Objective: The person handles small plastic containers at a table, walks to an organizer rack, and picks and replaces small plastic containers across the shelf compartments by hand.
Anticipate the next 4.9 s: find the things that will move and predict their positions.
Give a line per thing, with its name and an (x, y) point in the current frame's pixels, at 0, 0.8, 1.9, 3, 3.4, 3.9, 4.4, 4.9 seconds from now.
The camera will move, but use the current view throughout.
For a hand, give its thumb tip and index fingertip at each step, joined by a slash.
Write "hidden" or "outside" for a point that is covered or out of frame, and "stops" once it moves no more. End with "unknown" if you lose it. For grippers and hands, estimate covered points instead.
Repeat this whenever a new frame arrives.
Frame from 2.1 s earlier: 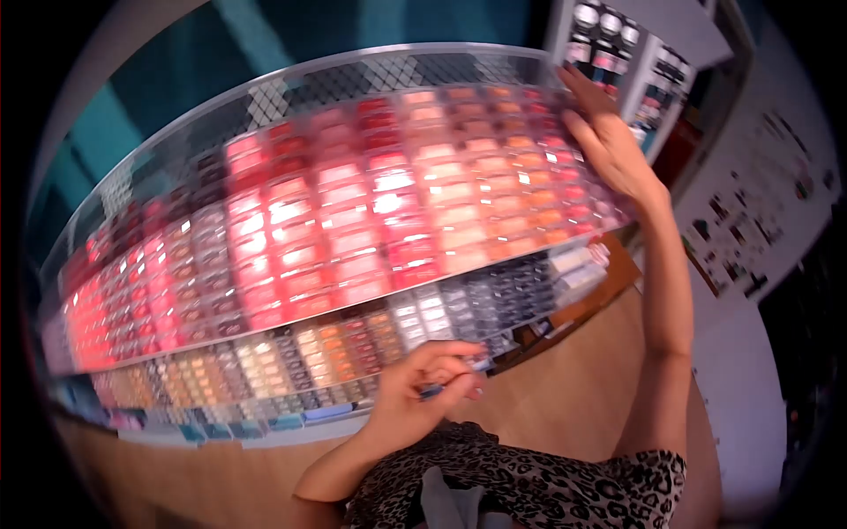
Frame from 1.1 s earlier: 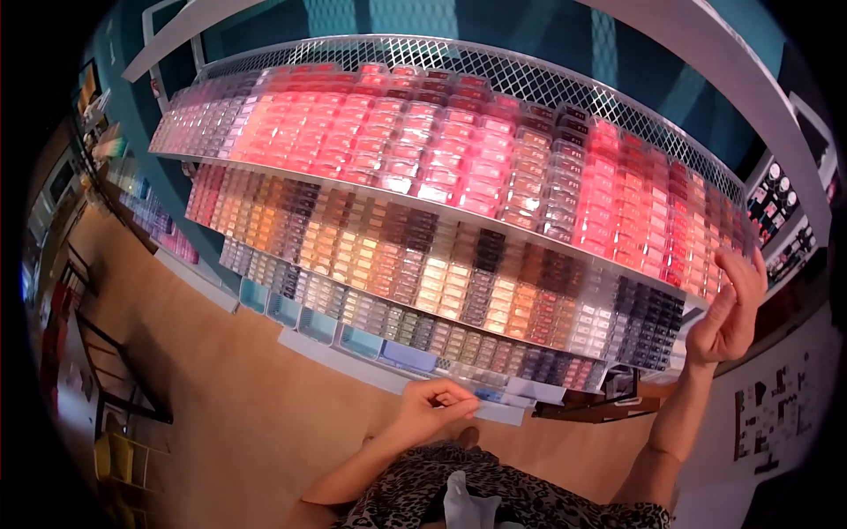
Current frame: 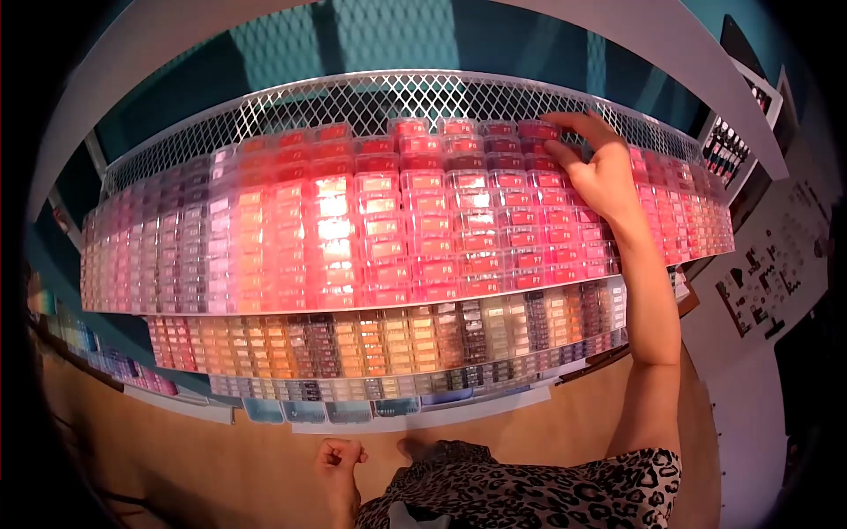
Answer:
small clear container of red beads: (333, 131) (333, 131) (332, 132) (331, 129) (349, 123) (315, 136) hidden hidden
small clear container of coral-red beads: (294, 138) (294, 138) (294, 138) (294, 138) (294, 138) (290, 140) (276, 139) (278, 141)
left hand: (356, 442)/(352, 448) (280, 405)/(276, 404) (272, 416)/(269, 418) stops
right hand: (552, 141)/(546, 116) (413, 125)/(409, 115) (331, 141)/(329, 116) (329, 121)/(327, 114) (347, 110)/(352, 113) (290, 150)/(288, 138) (290, 148)/(272, 127) (259, 153)/(261, 133)

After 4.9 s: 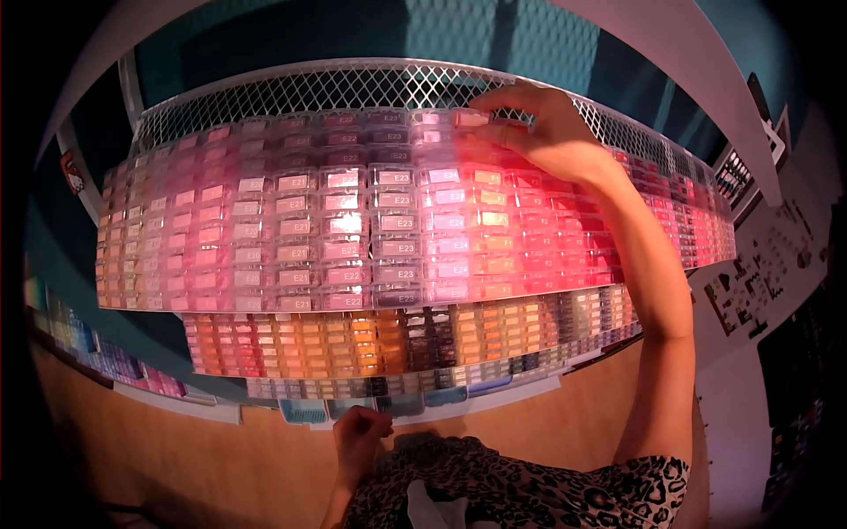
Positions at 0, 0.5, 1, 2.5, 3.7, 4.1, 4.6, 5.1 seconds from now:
left hand: (386, 417)/(381, 418) (385, 417)/(381, 421) (382, 420)/(377, 425) (370, 427)/(366, 430) (357, 433)/(353, 437) stops
right hand: (483, 131)/(473, 109) (507, 135)/(506, 115) (486, 123)/(480, 108) (413, 111)/(406, 97) (377, 96)/(380, 86) (354, 128)/(349, 102) (356, 126)/(343, 96) (306, 110)/(314, 104)

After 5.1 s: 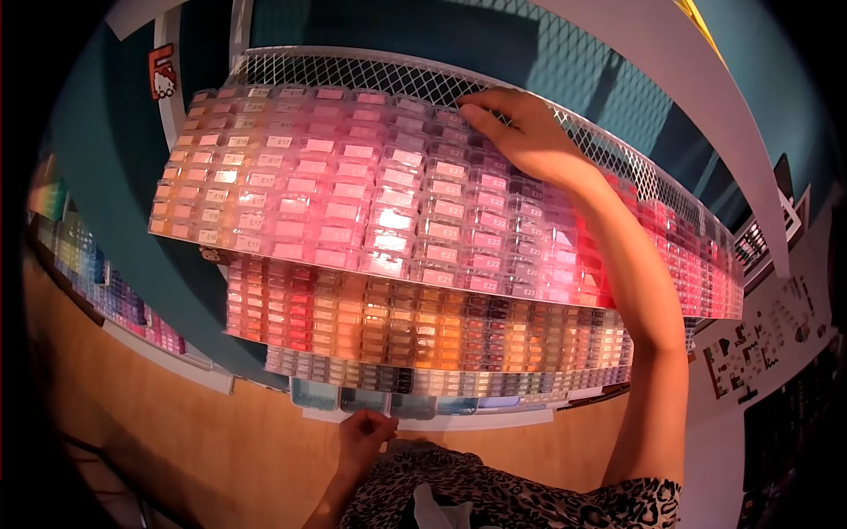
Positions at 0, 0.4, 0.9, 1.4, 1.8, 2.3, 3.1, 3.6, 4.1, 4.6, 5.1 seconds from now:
small clear container of pale pink beads: (412, 106) (412, 106) (412, 106) (405, 99) (409, 96) (442, 109) hidden hidden hidden hidden hidden
small clear container of pink beads: (372, 98) (372, 98) (372, 98) (372, 98) (372, 98) (372, 98) (369, 96) (358, 109) (358, 109) (358, 109) hidden
small clear container of light pink beads: (331, 94) (331, 94) (331, 94) (331, 94) (331, 94) (367, 97) (336, 93) (342, 84) (323, 59) (290, 78) (323, 70)
left hand: (394, 421)/(387, 424) (387, 422)/(382, 426) (383, 420)/(377, 423) (347, 416)/(336, 415) (261, 159)/(255, 110) (363, 96)/(359, 96) (343, 78)/(342, 70) (340, 74)/(330, 79) (295, 85)/(307, 45) (271, 105)/(277, 58) (302, 72)/(303, 70)
right hand: (467, 111)/(464, 106) (460, 123)/(455, 94) (465, 116)/(464, 116) (417, 117)/(406, 89) (425, 111)/(413, 68) (427, 95)/(417, 83) (377, 93)/(381, 79) (343, 90)/(350, 78) (343, 73)/(328, 45) (351, 76)/(341, 52) (307, 78)/(311, 52)

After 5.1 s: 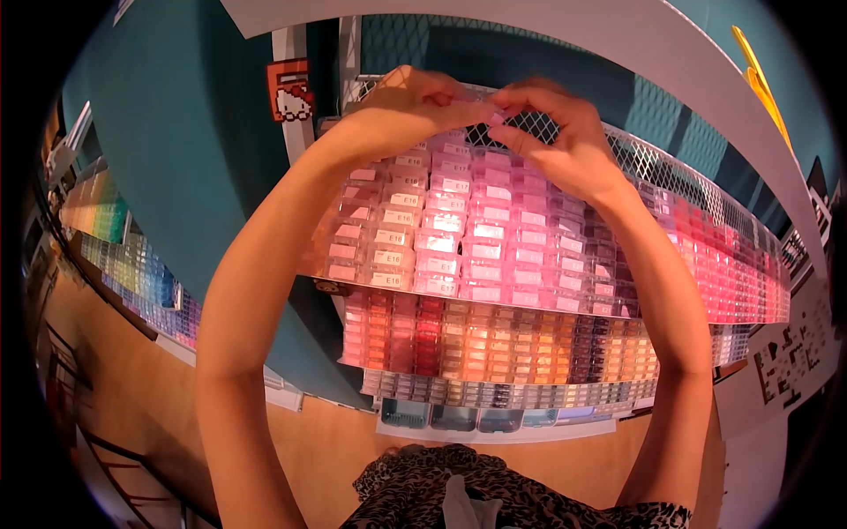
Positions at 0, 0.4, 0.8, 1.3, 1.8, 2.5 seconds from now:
small clear container of light pink beads: (491, 116) (491, 139) (493, 145) (493, 145) hidden hidden
left hand: (482, 119)/(464, 112) (432, 130)/(427, 128) (433, 119)/(425, 122) (415, 121)/(412, 121) (407, 113)/(411, 107) (368, 124)/(391, 120)
right hand: (497, 129)/(496, 102) (500, 142)/(498, 131) (458, 119)/(458, 120) (454, 118)/(455, 122) (448, 128)/(450, 116) (423, 118)/(425, 113)

